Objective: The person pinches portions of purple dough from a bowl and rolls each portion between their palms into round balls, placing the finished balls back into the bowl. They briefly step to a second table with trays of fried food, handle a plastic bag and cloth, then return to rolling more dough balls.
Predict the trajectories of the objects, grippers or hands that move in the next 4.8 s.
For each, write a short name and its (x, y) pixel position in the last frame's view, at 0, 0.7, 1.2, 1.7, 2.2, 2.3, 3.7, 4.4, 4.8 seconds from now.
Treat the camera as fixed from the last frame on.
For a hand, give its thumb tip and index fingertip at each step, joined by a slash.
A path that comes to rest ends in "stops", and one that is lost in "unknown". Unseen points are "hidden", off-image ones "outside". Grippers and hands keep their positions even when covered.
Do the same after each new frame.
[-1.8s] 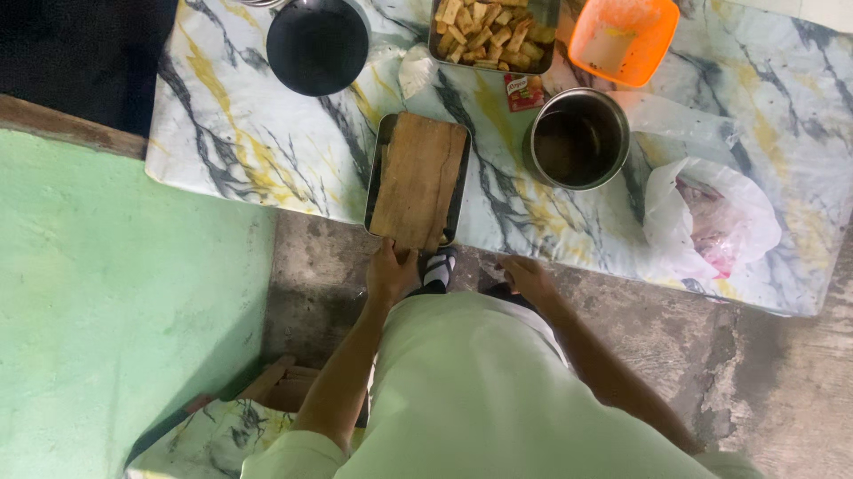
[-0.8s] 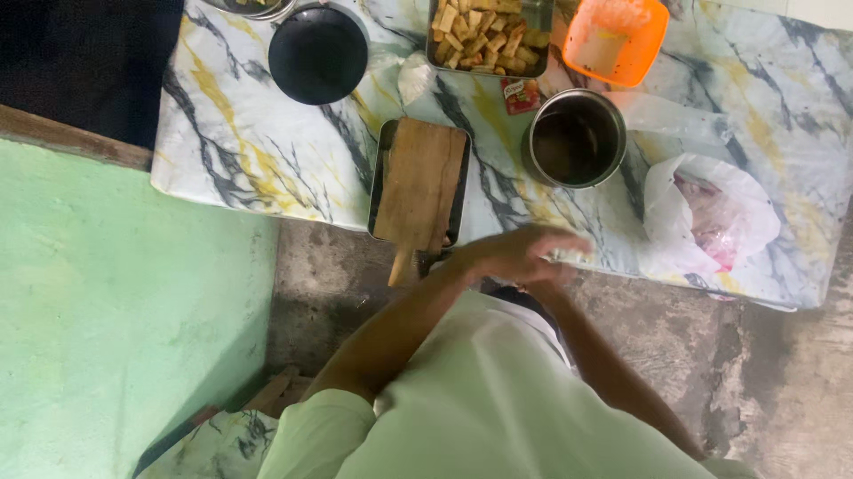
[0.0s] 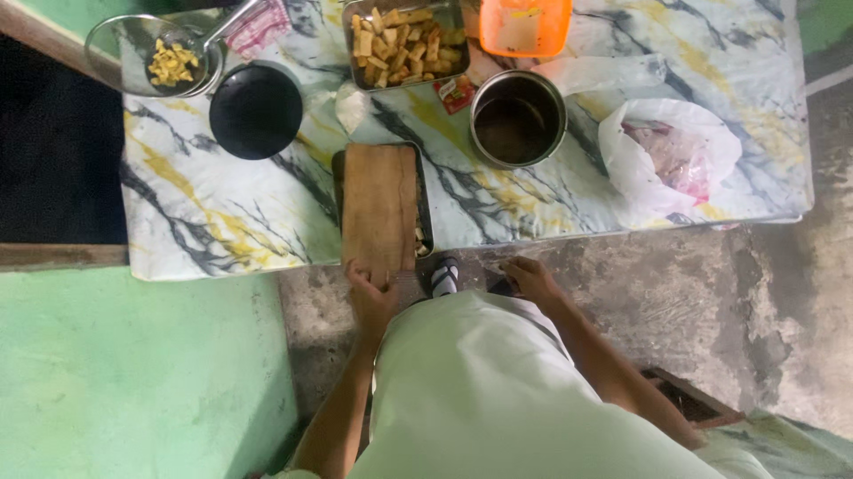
wooden cutting board: (378, 210) (527, 233) (565, 187) stops
red and white checked cloth: (257, 27) (257, 27) (257, 27) (257, 27) (257, 27) (257, 27) (275, 4) (389, 14) (500, 193)
left hand: (390, 281)/(356, 260) (467, 259)/(477, 228) (527, 246)/(528, 217) (501, 237)/(495, 219) (395, 216)/(408, 189) (403, 222)/(414, 193) outside/(264, 10) (326, 53)/(343, 48) (440, 200)/(442, 202)
right hand: (505, 265)/(507, 276) (564, 299)/(559, 308) (587, 271)/(577, 266) (509, 211)/(511, 231) (433, 219)/(418, 218) (441, 229)/(425, 225) (438, 153)/(439, 134) (465, 142)/(454, 128) (525, 197)/(535, 156)

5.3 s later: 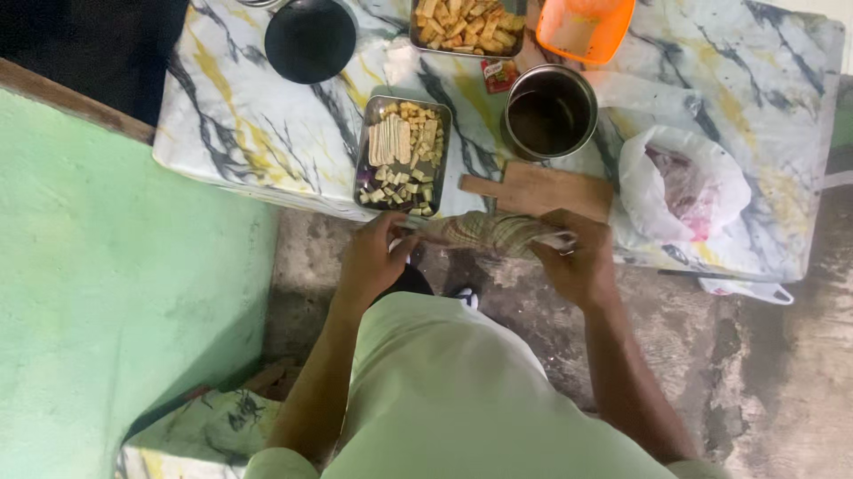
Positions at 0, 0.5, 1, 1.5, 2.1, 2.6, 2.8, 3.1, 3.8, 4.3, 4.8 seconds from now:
red and white checked cloth: (490, 233) (462, 246) (450, 162) (442, 172) (438, 169) (490, 244) (470, 243) (462, 203) (409, 177) (394, 236) (463, 179)
left hand: (418, 236)/(409, 216) (463, 227)/(464, 219) (351, 161)/(348, 143) (365, 209)/(349, 200) (356, 182)/(341, 156) (495, 216)/(496, 191) (467, 203)/(469, 191) (432, 209)/(430, 209) (401, 177)/(390, 176) (343, 258)/(329, 238) (370, 252)/(361, 255)
right hand: (530, 237)/(533, 223) (512, 216)/(524, 210) (610, 185)/(598, 168) (556, 163)/(563, 150) (544, 176)/(548, 165) (526, 204)/(529, 183) (526, 217)/(517, 191) (522, 204)/(520, 189) (452, 196)/(472, 171) (471, 235)/(473, 223) (528, 124)/(524, 122)

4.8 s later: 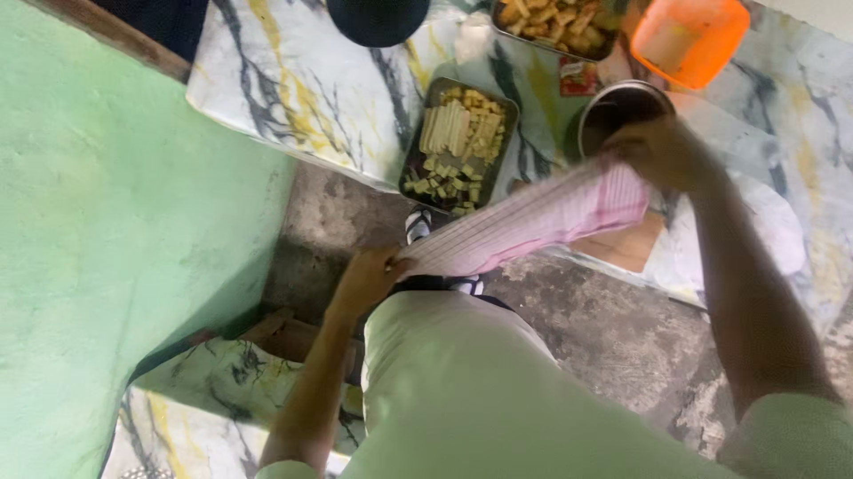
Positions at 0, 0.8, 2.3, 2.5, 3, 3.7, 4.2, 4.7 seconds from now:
red and white checked cloth: (533, 217) (440, 129) (460, 160) (460, 160) (460, 160) (460, 160) (460, 160) hidden
small clear plastic bag of white powder: (473, 37) hidden (484, 33) (526, 47) (586, 197) (715, 399) (715, 435) (548, 471)
left hand: (413, 263)/(401, 262) (376, 221)/(368, 223) (496, 19)/(484, 14) (533, 31)/(522, 26) outside outside outside outside
right hand: (606, 158)/(601, 153) (437, 24)/(438, 17) (523, 220)/(529, 215) (557, 168)/(550, 149) outside outside outside outside

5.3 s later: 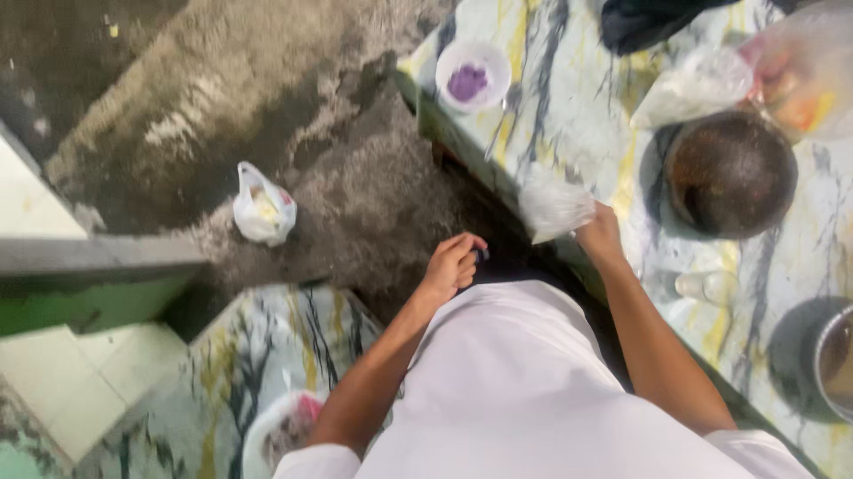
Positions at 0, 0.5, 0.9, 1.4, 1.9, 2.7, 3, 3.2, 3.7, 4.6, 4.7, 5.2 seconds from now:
small clear plastic bag of white powder: (552, 205) (686, 109) (636, 133) stops
piece of purple dough: hidden (438, 191) (385, 137) (256, 62) (150, 36) (87, 35) (79, 25) (64, 16) (86, 14) (163, 66) (175, 75) hidden
left hand: (469, 241)/(479, 253) (435, 180)/(443, 162) (383, 126)/(391, 106) (225, 27)/(264, 10) outside outside outside outside outside outside outside (270, 46)/(281, 8)
right hand: (576, 204)/(564, 213) (682, 97)/(676, 100) (598, 70)/(654, 40) (253, 67)/(233, 13) (160, 59)/(150, 28) (111, 73)/(106, 21) (98, 85)/(92, 39) (97, 70)/(89, 36) (118, 46)/(86, 14) (191, 80)/(167, 56) (201, 86)/(182, 66) (267, 78)/(263, 36)

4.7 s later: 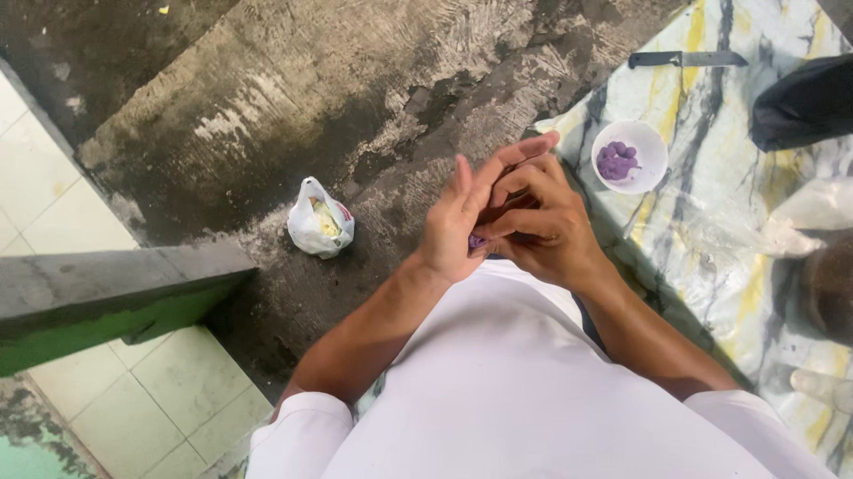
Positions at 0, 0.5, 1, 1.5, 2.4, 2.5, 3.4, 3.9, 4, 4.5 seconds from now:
small clear plastic bag of white powder: (777, 239) (777, 239) (777, 239) (777, 239) (777, 239) (777, 239) (798, 261) outside outside outside
piece of purple dough: (476, 241) hidden hidden hidden hidden hidden hidden (645, 220) (647, 220) hidden
left hand: (451, 153)/(543, 144) (568, 212)/(590, 178) (544, 184)/(560, 200) (558, 236)/(570, 228) (602, 249)/(622, 234) (618, 245)/(635, 236) (668, 240)/(673, 239) (651, 235)/(670, 222) (654, 226)/(665, 216) (663, 189)/(675, 184)
right hand: (480, 240)/(482, 230) (532, 226)/(561, 200) (538, 268)/(558, 216) (556, 269)/(575, 217) (625, 267)/(648, 229) (652, 262)/(690, 237) (774, 262)/(780, 264) (823, 173)/(810, 180) (841, 159)/(832, 166) outside

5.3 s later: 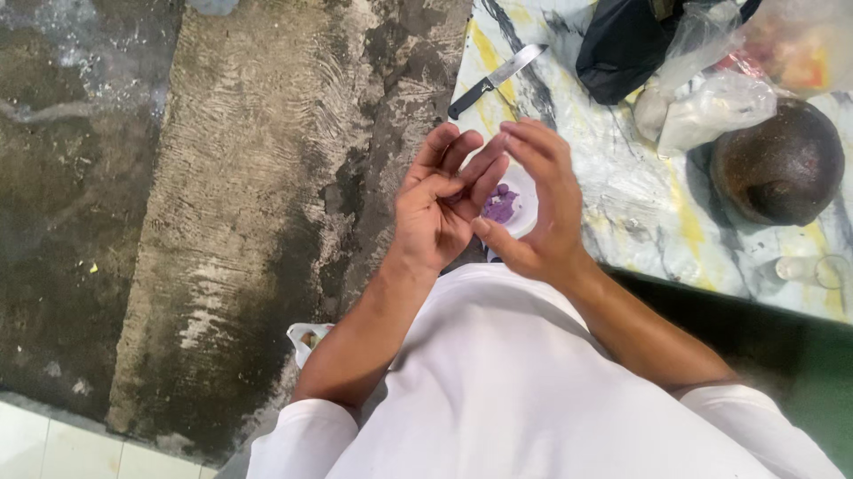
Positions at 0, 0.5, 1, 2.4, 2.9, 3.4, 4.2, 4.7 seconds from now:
piece of purple dough: hidden (398, 217) (453, 195) hidden hidden hidden hidden hidden
left hand: (451, 173)/(453, 135) (366, 172)/(432, 142) (400, 144)/(486, 97) (395, 175)/(443, 142) (421, 214)/(425, 184) (418, 236)/(453, 160) (498, 258)/(498, 159) (476, 211)/(514, 145)
right hand: (472, 215)/(506, 140) (416, 227)/(407, 207) (464, 217)/(468, 170) (462, 244)/(449, 233) (452, 249)/(434, 217) (436, 288)/(399, 245) (507, 284)/(461, 191) (514, 261)/(481, 163)

